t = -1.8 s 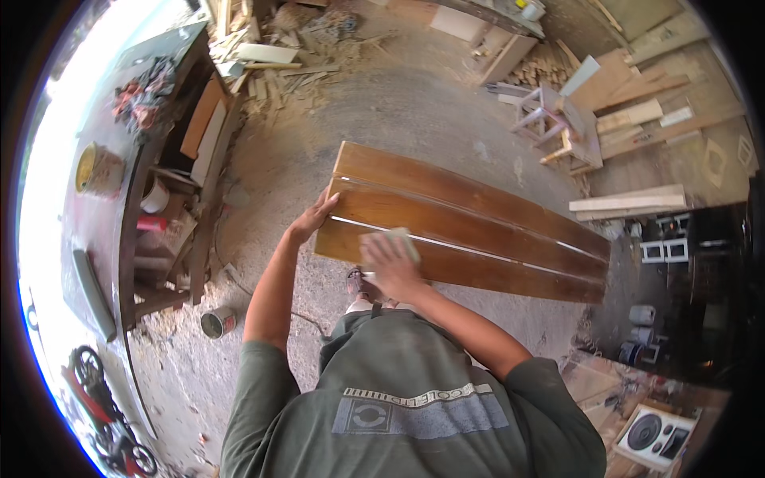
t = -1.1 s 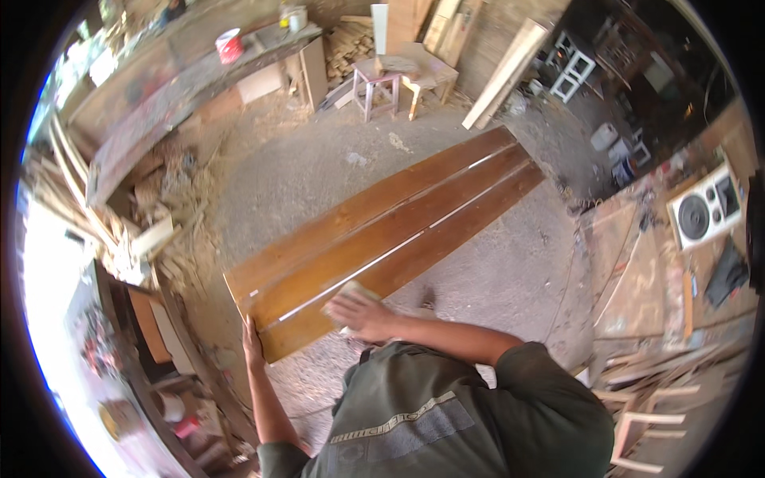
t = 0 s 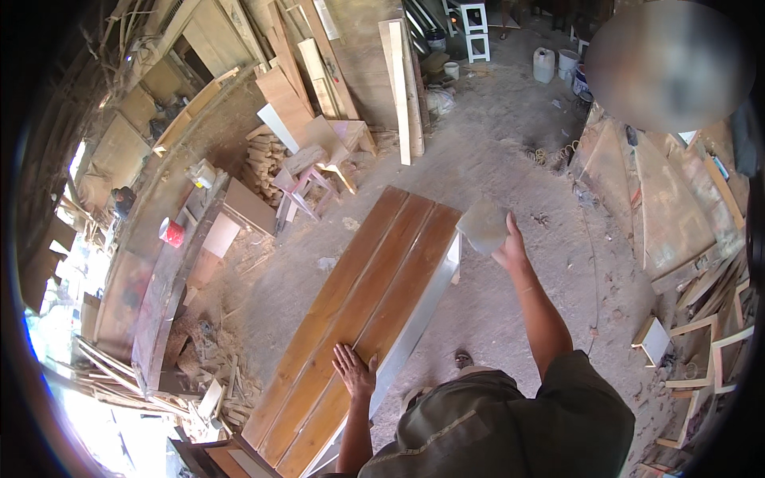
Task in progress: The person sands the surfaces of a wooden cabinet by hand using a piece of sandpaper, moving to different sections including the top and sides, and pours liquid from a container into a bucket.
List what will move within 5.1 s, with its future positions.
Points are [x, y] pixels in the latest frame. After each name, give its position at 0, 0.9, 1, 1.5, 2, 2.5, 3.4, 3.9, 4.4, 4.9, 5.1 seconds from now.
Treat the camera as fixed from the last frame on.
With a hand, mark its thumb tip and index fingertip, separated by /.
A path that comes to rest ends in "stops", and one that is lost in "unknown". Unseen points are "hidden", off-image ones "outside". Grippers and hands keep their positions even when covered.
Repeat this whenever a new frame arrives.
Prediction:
folded sheet of sandpaper: [483, 226] [431, 256] [434, 275] [491, 270] [477, 220] [424, 208] [419, 227] [406, 233] [450, 256] [462, 260] [459, 252]
left hand: [377, 356]/[346, 345] [389, 308]/[400, 286] [363, 300]/[374, 281] [416, 284]/[409, 249] [414, 201]/[404, 193] [382, 210]/[367, 208] [390, 210]/[369, 214] [381, 210]/[361, 219] [380, 220]/[362, 222] [382, 226]/[364, 219] [379, 228]/[363, 223]
right hand: [510, 212]/[488, 211] [427, 252]/[429, 234] [425, 281]/[430, 261] [511, 250]/[498, 250] [501, 208]/[485, 212] [419, 208]/[410, 205] [411, 227]/[409, 228] [402, 235]/[403, 235] [447, 255]/[446, 261] [459, 260]/[459, 262] [458, 255]/[455, 251]

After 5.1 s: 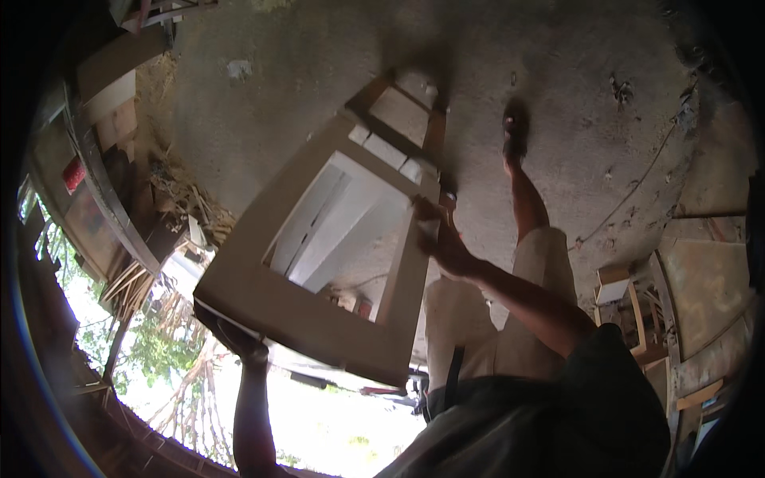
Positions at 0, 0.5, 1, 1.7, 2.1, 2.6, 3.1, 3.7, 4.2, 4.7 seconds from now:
folded sheet of sandpaper: [424, 219] [393, 310] [397, 311] [368, 312] [371, 310] [265, 178] [432, 200] [407, 198] [391, 161] [408, 170]
left hand: [240, 322]/[208, 295] [236, 321]/[203, 291] [226, 323]/[197, 294] [269, 328]/[202, 276] [245, 319]/[196, 276] [245, 335]/[193, 289] [251, 338]/[208, 290] [253, 339]/[205, 286] [251, 339]/[199, 289] [258, 327]/[204, 279]
right hand: [418, 237]/[420, 209] [405, 273]/[396, 250] [405, 369]/[378, 341] [359, 357]/[326, 334] [354, 345]/[331, 317] [261, 201]/[245, 169] [418, 207]/[416, 188] [417, 213]/[382, 187] [400, 187]/[370, 186] [410, 188]/[391, 195]

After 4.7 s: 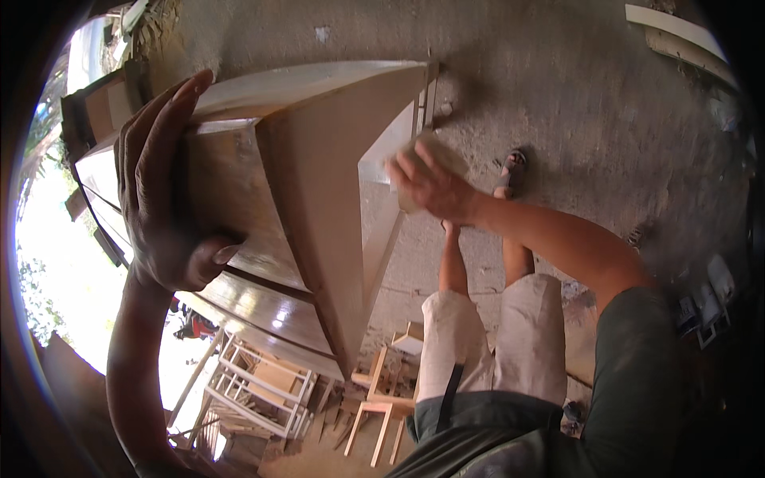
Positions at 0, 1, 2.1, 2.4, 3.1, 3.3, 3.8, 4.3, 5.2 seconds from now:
folded sheet of sandpaper: [428, 167] [387, 255] [407, 117] [424, 111] [341, 158] [325, 176] outside hidden hidden
left hand: [242, 245]/[187, 79] [223, 241]/[172, 71] [216, 255]/[187, 109] [221, 247]/[190, 107] [172, 235]/[140, 170] [196, 289]/[168, 164] [224, 240]/[178, 129] [431, 131]/[443, 19] [729, 217]/[730, 193]
right hand: [413, 179]/[394, 169] [393, 288]/[361, 277] [416, 93]/[393, 82] [413, 113]/[391, 101] [359, 112]/[327, 111] [352, 123]/[330, 118] outside/[396, 8] [273, 122]/outside [685, 318]/[680, 316]

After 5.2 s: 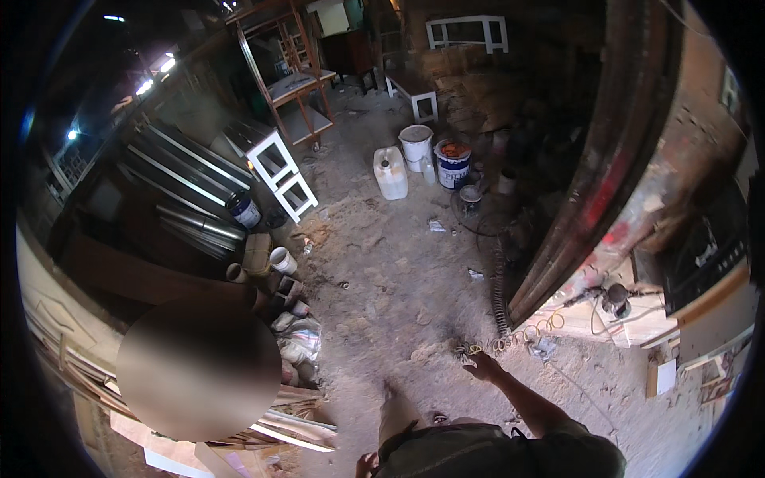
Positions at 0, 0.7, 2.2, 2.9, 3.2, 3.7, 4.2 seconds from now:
white bucket with red label and black liner: [507, 182] [507, 182] [516, 182] [498, 162] [471, 148] [409, 171] [374, 193]
left hand: [377, 450]/[365, 444] [341, 266]/[339, 272] [461, 196]/[458, 200] [473, 166]/[472, 168] [463, 154]/[454, 156] [409, 184]/[408, 187] [385, 216]/[383, 220]
right hand: [461, 368]/[466, 356] [479, 251]/[484, 255] [514, 191]/[518, 195] [507, 170]/[512, 170] [482, 156]/[485, 154] [425, 172]/[424, 170] [385, 183]/[386, 181]

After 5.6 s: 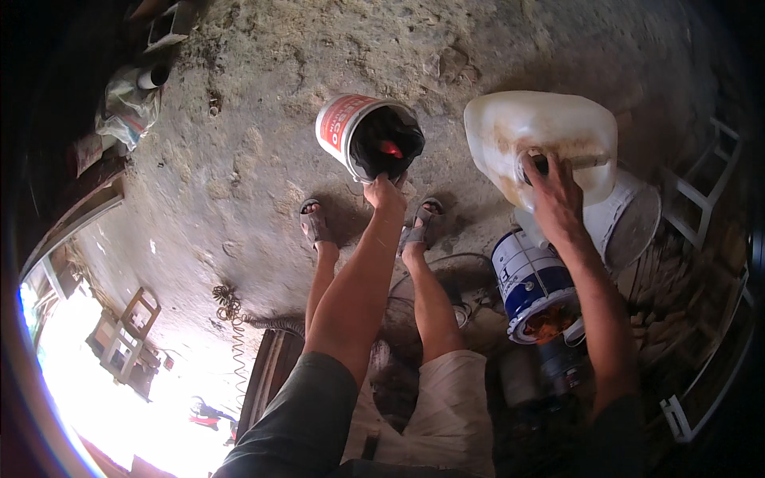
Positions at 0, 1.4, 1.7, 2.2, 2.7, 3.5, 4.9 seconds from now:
white bucket with red label and black liner: [369, 139] [362, 148] [352, 156] [341, 163] [336, 166] [333, 168] [389, 155]
translucent white jerrycan: [540, 146] [497, 158] [474, 164] [447, 164] [440, 164] [436, 164] [526, 156]
black screw cap: [535, 166] [465, 184] [429, 192] [385, 196] [369, 195] [361, 197] [519, 162]
left hand: [384, 170]/[370, 160] [377, 181]/[364, 173] [369, 190]/[354, 181] [360, 199]/[345, 187] [355, 203]/[339, 189] [351, 203]/[337, 190] [386, 192]/[381, 182]
right hand: [537, 188]/[533, 151] [464, 195]/[463, 155] [431, 202]/[428, 164] [392, 208]/[386, 172] [374, 210]/[370, 176] [370, 210]/[364, 176] [505, 175]/[523, 140]

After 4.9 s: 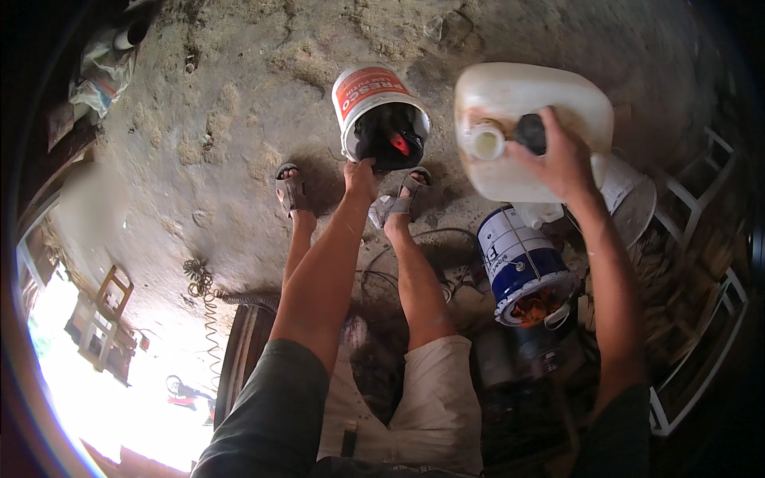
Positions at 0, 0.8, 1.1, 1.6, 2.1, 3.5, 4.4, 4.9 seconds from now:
white bucket with red label and black liner: [379, 117] [354, 132] [331, 131] [333, 138] [343, 148] [438, 239] [452, 251] [453, 252]
translucent white jerrycan: [533, 129] [556, 119] stops
black screw cap: [531, 133] [535, 138] [534, 135] [546, 137] [540, 132] [547, 110] stops
left hand: [373, 157]/[368, 146] [337, 171]/[339, 166] [316, 180]/[317, 167] [309, 189]/[309, 174] [320, 202]/[322, 190] [416, 226]/[420, 218] [456, 234]/[460, 225] [454, 242]/[465, 216]
right hand: [516, 144]/[536, 111] [523, 145]/[556, 122] [516, 130]/[558, 130] [536, 139]/[553, 135] [536, 141]/[553, 151] [393, 306]/[388, 303] [399, 299]/[392, 297] [393, 302]/[386, 300]

